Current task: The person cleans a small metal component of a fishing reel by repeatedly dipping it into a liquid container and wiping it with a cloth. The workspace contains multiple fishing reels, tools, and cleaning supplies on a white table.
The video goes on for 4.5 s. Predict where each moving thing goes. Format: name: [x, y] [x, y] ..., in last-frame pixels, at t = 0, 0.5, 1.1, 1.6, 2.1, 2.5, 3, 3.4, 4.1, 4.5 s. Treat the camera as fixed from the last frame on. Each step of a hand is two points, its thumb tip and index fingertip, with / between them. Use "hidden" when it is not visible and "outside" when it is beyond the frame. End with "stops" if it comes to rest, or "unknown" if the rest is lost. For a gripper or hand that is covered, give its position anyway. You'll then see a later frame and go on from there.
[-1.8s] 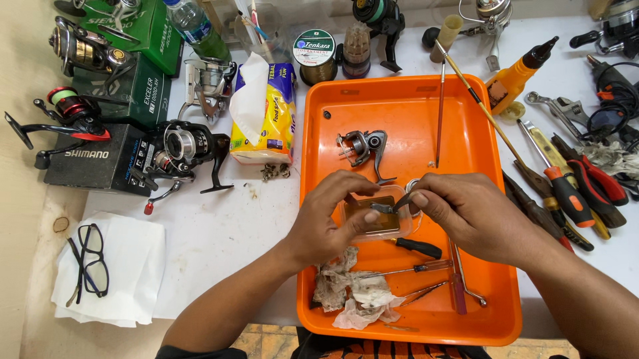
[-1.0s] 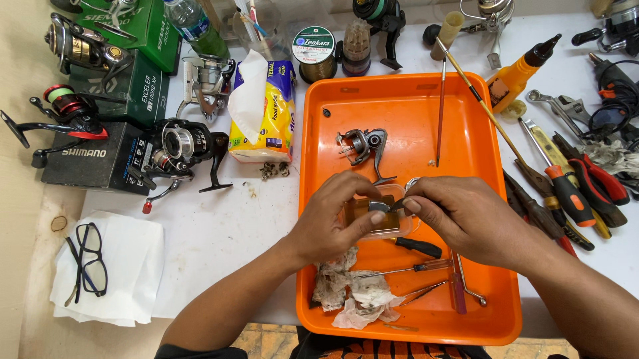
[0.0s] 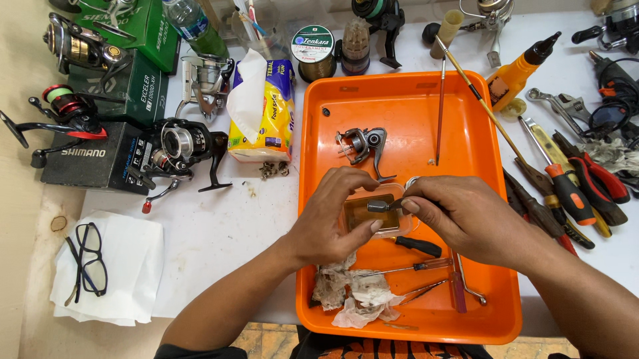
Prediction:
left hand: [374, 223]/[375, 188] [379, 213]/[376, 201] [377, 210]/[376, 201] [378, 217]/[374, 196] [380, 215]/[376, 202] [374, 224]/[372, 187] [379, 211]/[374, 201] [380, 223]/[378, 186] [376, 210]/[378, 201] [374, 210]/[371, 203]

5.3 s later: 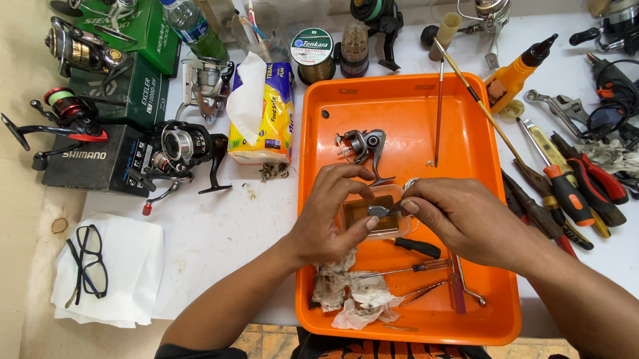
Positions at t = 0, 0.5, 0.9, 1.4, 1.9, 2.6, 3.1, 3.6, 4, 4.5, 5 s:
grey metal reel crank handle with knob: [389, 210] [390, 210] [390, 209] [389, 211] [390, 211] [390, 210] [388, 209] [389, 207] [389, 208] [390, 210] [382, 226]
left hand: [373, 219]/[371, 196] [373, 224]/[378, 201] [377, 221]/[378, 199] [374, 210]/[378, 204] [377, 216]/[377, 202] [375, 210]/[377, 202] [380, 221]/[377, 195] [379, 228]/[375, 189] [380, 218]/[378, 198] [363, 203]/[366, 184] [358, 199]/[365, 192]
right hand: [405, 204]/[406, 213] [407, 205]/[407, 210] [406, 205]/[407, 212] [405, 205]/[408, 212] [406, 206]/[406, 211] [405, 204]/[407, 211] [404, 205]/[406, 210] [406, 203]/[409, 211] [406, 204]/[406, 210] [400, 208]/[418, 214] [391, 221]/[399, 224]

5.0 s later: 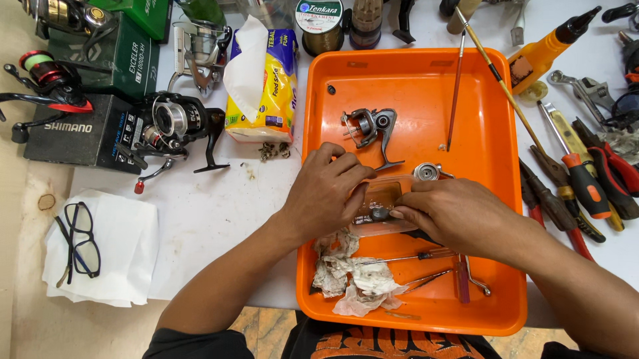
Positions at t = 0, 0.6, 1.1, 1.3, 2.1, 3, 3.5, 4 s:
grey metal reel crank handle with knob: [388, 212] [393, 217] [393, 217] [393, 216] [394, 218] [399, 201] [402, 204] [400, 206]
left hand: [365, 183]/[372, 176] [371, 185]/[379, 180] [372, 185]/[379, 183] [373, 185]/[380, 183] [372, 185]/[379, 182] [364, 185]/[375, 174] [390, 213]/[387, 193] [390, 213]/[383, 199]
right hand: [398, 207]/[406, 210] [408, 212]/[418, 216] [409, 214]/[417, 218] [411, 214]/[418, 217] [404, 224]/[421, 219] [414, 202]/[419, 203] [417, 194]/[419, 195] [410, 199]/[419, 200]

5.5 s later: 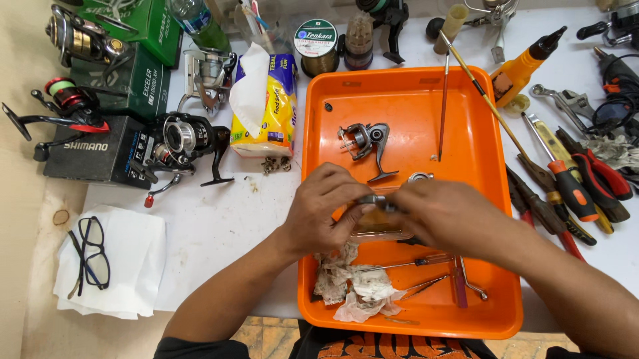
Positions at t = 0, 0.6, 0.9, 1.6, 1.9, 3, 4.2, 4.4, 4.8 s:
grey metal reel crank handle with knob: [380, 202] [382, 210] [387, 209] [387, 205] [387, 209] [379, 210] [389, 205] [385, 213] [392, 212]
left hand: [374, 205]/[375, 196] [372, 201]/[371, 195] [379, 215]/[381, 210] [373, 205]/[371, 197] [378, 220]/[382, 212] [373, 206]/[373, 201] [372, 204]/[370, 199] [377, 229]/[374, 221] [383, 223]/[378, 218]
right hand: [391, 220]/[398, 209] [393, 237]/[401, 228] [405, 208]/[399, 195] [398, 216]/[403, 208] [400, 205]/[400, 193] [388, 231]/[390, 224] [407, 221]/[393, 197] [398, 205]/[392, 193] [401, 207]/[401, 196]

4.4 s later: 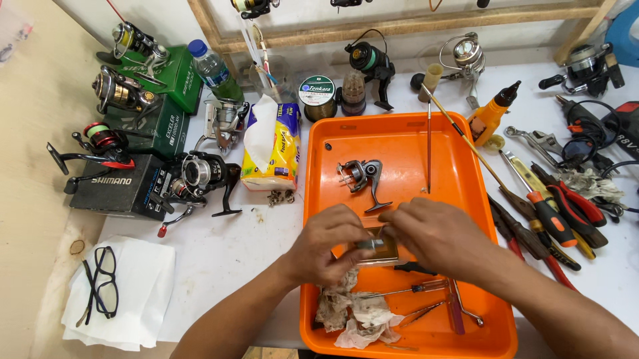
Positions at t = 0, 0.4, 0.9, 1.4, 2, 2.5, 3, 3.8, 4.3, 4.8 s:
left hand: [372, 252]/[369, 245] [377, 247]/[373, 243] [375, 247]/[376, 243] [376, 246]/[381, 241] [378, 248]/[381, 244] [374, 245]/[377, 241] [374, 247]/[382, 244] [368, 233]/[371, 231] [364, 226]/[369, 222] [370, 238]/[371, 233]
right hand: [391, 231]/[385, 221] [393, 232]/[392, 223] [392, 233]/[390, 220] [392, 234]/[392, 224] [392, 223]/[395, 217] [386, 228]/[398, 222] [393, 227]/[398, 219] [382, 256]/[393, 246] [377, 260]/[384, 251] [399, 256]/[373, 240]

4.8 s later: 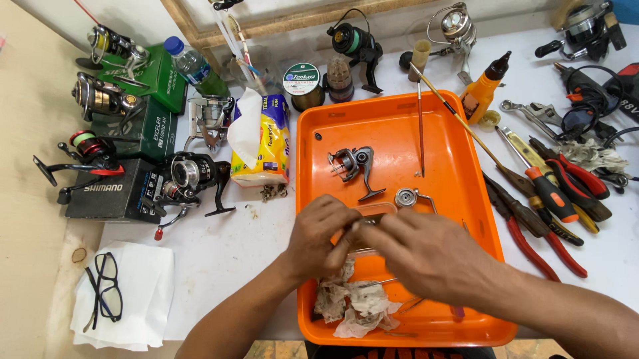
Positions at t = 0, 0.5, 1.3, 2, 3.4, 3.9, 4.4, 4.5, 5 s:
grey metal reel crank handle with knob: [362, 223] [370, 223] [367, 224] [368, 222] [374, 227] [380, 227] [372, 226] [377, 225] [373, 219]
left hand: [360, 228]/[361, 223] [363, 233]/[366, 229] [363, 230]/[363, 228] [364, 232]/[360, 232] [367, 244]/[364, 239] [368, 236]/[370, 230] [362, 234]/[366, 232] [370, 236]/[368, 237] [363, 234]/[365, 234]
right hand: [391, 245]/[364, 231] [392, 211]/[382, 207] [389, 220]/[379, 211] [381, 219]/[371, 213] [397, 205]/[364, 194] [389, 233]/[393, 226] [384, 218]/[386, 211] [390, 210]/[387, 203] [386, 210]/[379, 195]

